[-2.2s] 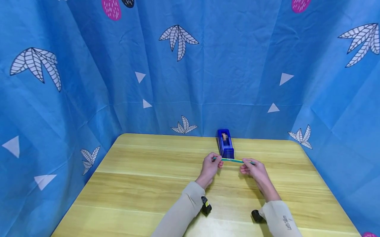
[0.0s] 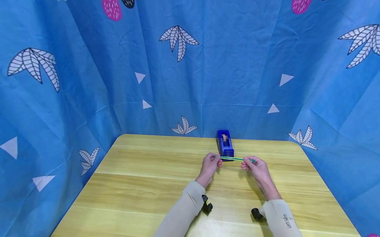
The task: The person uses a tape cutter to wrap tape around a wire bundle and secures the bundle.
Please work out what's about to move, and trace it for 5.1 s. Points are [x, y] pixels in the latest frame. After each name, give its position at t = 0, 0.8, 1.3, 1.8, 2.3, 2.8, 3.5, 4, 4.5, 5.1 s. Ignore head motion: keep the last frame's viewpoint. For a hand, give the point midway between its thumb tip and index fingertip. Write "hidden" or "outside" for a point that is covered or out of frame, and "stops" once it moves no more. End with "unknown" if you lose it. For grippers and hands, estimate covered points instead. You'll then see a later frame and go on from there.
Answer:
left hand: [221, 155] [221, 155] [220, 153] [221, 153] [221, 154] [221, 153] [222, 154] [222, 155] [224, 154] [229, 151]

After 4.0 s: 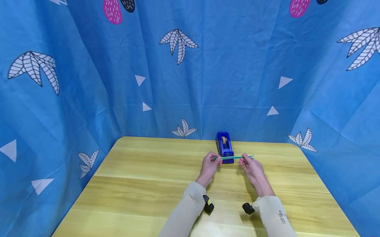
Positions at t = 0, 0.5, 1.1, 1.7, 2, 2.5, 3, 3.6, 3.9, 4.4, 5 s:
left hand: [221, 157] [224, 157] [229, 153] stops
right hand: [243, 154] [243, 154] [243, 154] [246, 152] [239, 154] [231, 156] stops

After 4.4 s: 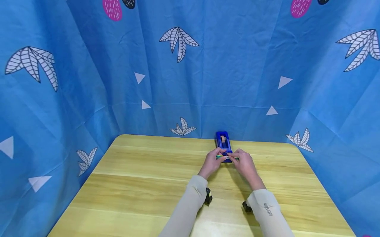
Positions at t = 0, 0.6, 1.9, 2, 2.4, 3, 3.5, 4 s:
green and yellow wire bundle: [226, 157] [227, 157] [223, 164] stops
left hand: [227, 153] [227, 153] [221, 162] stops
right hand: [229, 155] [229, 156] [227, 161] [226, 161] [224, 162] stops

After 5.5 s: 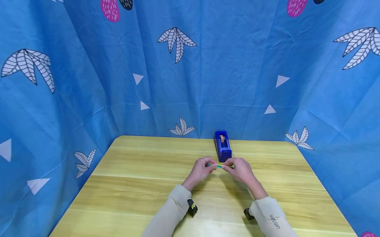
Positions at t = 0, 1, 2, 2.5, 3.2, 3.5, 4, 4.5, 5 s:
left hand: [218, 165] [217, 165] [209, 164] [208, 163] [207, 161] [206, 161] [203, 160] [200, 162] [200, 163]
right hand: [224, 167] [225, 169] [232, 168] [231, 166] [231, 162] [229, 162] [229, 163] [228, 166] [228, 166]

